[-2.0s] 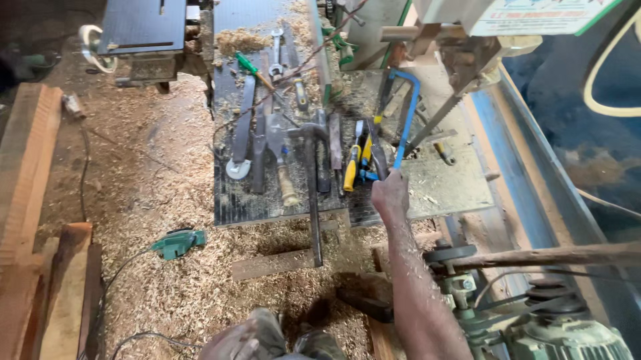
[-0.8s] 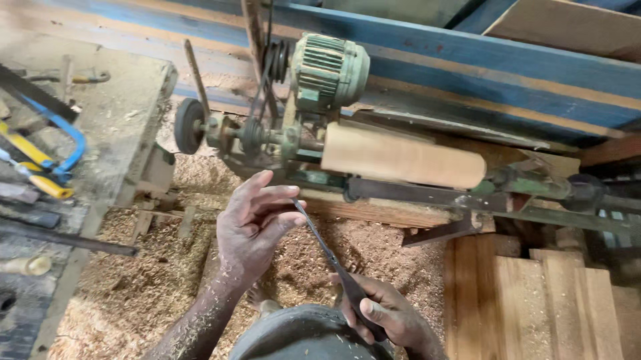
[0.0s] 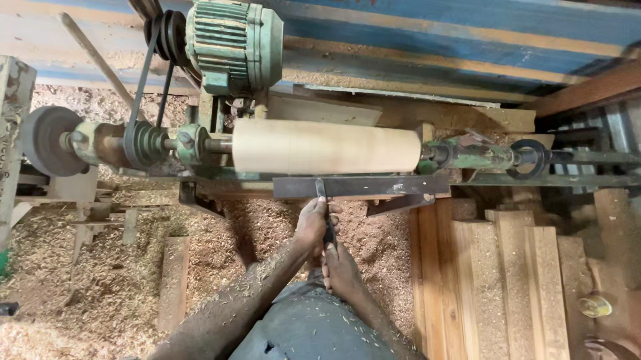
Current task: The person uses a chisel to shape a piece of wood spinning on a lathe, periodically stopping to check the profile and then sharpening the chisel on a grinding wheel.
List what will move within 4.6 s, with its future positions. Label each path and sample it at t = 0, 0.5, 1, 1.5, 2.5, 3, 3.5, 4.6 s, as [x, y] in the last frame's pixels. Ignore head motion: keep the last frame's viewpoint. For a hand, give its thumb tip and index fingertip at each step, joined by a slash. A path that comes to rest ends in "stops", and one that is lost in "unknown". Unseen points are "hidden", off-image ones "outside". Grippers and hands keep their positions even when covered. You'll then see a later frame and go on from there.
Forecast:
dark-handled flat chisel: [327, 226] [333, 219] [333, 222] [345, 223] [334, 219] [334, 220] [335, 222] [341, 217]
left hand: [320, 198]/[332, 203] [326, 190]/[338, 197] [329, 193]/[342, 199] [343, 190]/[355, 201] [323, 194]/[336, 196] [325, 193]/[339, 198] [326, 191]/[340, 198] [330, 190]/[345, 202]
right hand: [330, 246]/[325, 258] [334, 236]/[329, 249] [332, 239]/[325, 250] [343, 237]/[336, 249] [341, 236]/[332, 245] [335, 236]/[328, 247] [333, 239]/[329, 248] [344, 233]/[336, 242]

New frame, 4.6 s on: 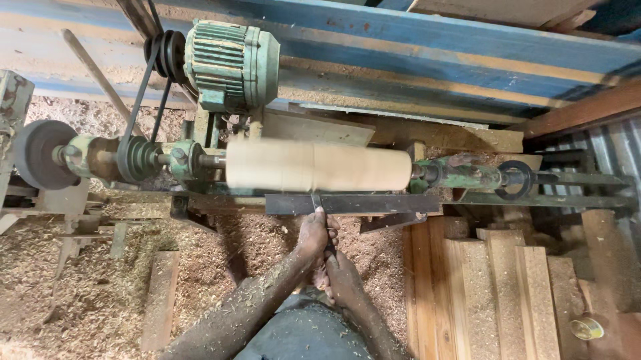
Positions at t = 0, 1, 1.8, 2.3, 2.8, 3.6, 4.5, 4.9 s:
dark-handled flat chisel: [327, 238] [331, 244] [340, 247] [334, 243] [326, 239] [326, 237] [336, 241] [335, 237]
left hand: [318, 210]/[332, 223] [323, 214]/[337, 225] [337, 216]/[349, 229] [329, 213]/[340, 223] [318, 210]/[332, 221] [317, 209]/[332, 219] [335, 212]/[347, 225] [330, 219]/[340, 222]
right hand: [330, 254]/[322, 263] [330, 261]/[324, 271] [337, 265]/[333, 275] [334, 258]/[327, 268] [329, 252]/[321, 264] [330, 251]/[322, 264] [334, 259]/[326, 268] [335, 250]/[325, 262]

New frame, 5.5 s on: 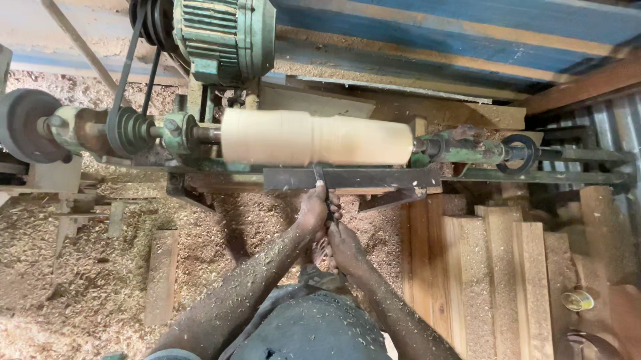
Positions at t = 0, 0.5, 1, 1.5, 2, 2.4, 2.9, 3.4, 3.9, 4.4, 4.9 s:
dark-handled flat chisel: [327, 210] [329, 208] [340, 217] [345, 214] [338, 210] [331, 211] [330, 208] [330, 209] [329, 208] [320, 215] [318, 223]
left hand: [317, 183]/[332, 192] [315, 182]/[331, 192] [339, 188]/[350, 195] [341, 182]/[354, 195] [331, 181]/[345, 193] [320, 180]/[336, 194] [315, 179]/[333, 193] [314, 179]/[332, 194] [314, 179]/[332, 193] [310, 186]/[324, 193] [310, 185]/[323, 194]
right hand: [333, 225]/[326, 238] [336, 219]/[329, 231] [335, 237]/[328, 251] [344, 234]/[337, 247] [338, 233]/[332, 243] [334, 230]/[328, 244] [333, 227]/[331, 240] [333, 223]/[331, 240] [332, 226]/[330, 240] [324, 241]/[319, 252] [391, 183]/[427, 171]

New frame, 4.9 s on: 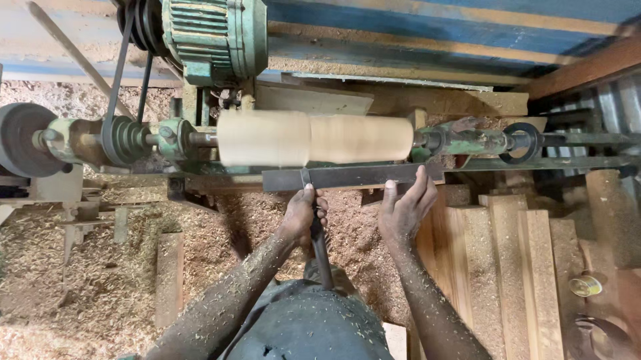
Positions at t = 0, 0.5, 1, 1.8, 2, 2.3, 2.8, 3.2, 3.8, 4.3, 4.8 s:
dark-handled flat chisel: [317, 225] [310, 220] [320, 217] [317, 217] [318, 214] [316, 213] [315, 212] [316, 211] [344, 216] [340, 213] [335, 213]
left hand: [307, 186]/[321, 196] [302, 182]/[315, 191] [310, 182]/[325, 189] [306, 188]/[319, 192] [304, 186]/[319, 193] [302, 183]/[320, 194] [304, 185]/[320, 192] [303, 183]/[320, 192] [341, 188]/[351, 197] [335, 184]/[346, 198] [328, 182]/[341, 197]
right hand: [389, 182]/[425, 169] [343, 208]/[364, 169] [334, 213]/[346, 200] [320, 235]/[313, 243] [323, 230]/[316, 242] [320, 229]/[314, 242] [316, 229]/[309, 239] [318, 228]/[309, 236] [346, 228]/[336, 242] [342, 227]/[332, 239] [336, 227]/[329, 240]

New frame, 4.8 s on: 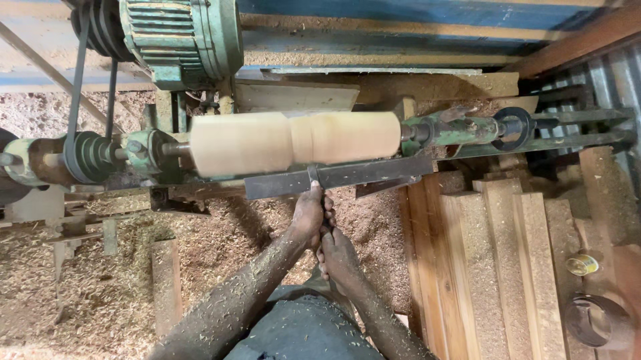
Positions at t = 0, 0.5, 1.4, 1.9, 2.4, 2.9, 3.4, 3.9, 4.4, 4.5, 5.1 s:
left hand: [313, 182]/[327, 198] [306, 183]/[322, 197] [316, 188]/[330, 198] [327, 177]/[341, 190] [321, 178]/[337, 192] [314, 176]/[332, 191] [308, 177]/[326, 191] [312, 178]/[326, 195] [330, 181]/[339, 196] [329, 181]/[338, 194] [324, 178]/[334, 194]
right hand: [325, 229]/[319, 242] [322, 229]/[317, 241] [328, 242]/[322, 251] [336, 233]/[328, 246] [336, 233]/[329, 246] [335, 231]/[330, 244] [338, 227]/[334, 241] [329, 233]/[321, 246] [328, 236]/[319, 239] [330, 238]/[321, 243] [331, 234]/[323, 244]

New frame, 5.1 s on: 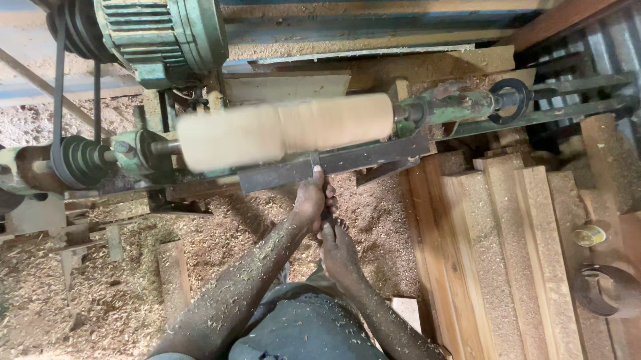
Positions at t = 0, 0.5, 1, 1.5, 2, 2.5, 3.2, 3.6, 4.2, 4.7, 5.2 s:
dark-handled flat chisel: [324, 203] [324, 202] [324, 201] [317, 202] [315, 201] [314, 202] [325, 206] [326, 202] [320, 202] [314, 201] [309, 201]
left hand: [317, 170]/[328, 185] [314, 168]/[327, 184] [311, 168]/[327, 182] [298, 169]/[317, 184] [293, 170]/[313, 186] [291, 172]/[311, 184] [322, 172]/[331, 188] [320, 168]/[330, 185] [309, 169]/[323, 184] [296, 171]/[314, 185] [290, 172]/[309, 184]

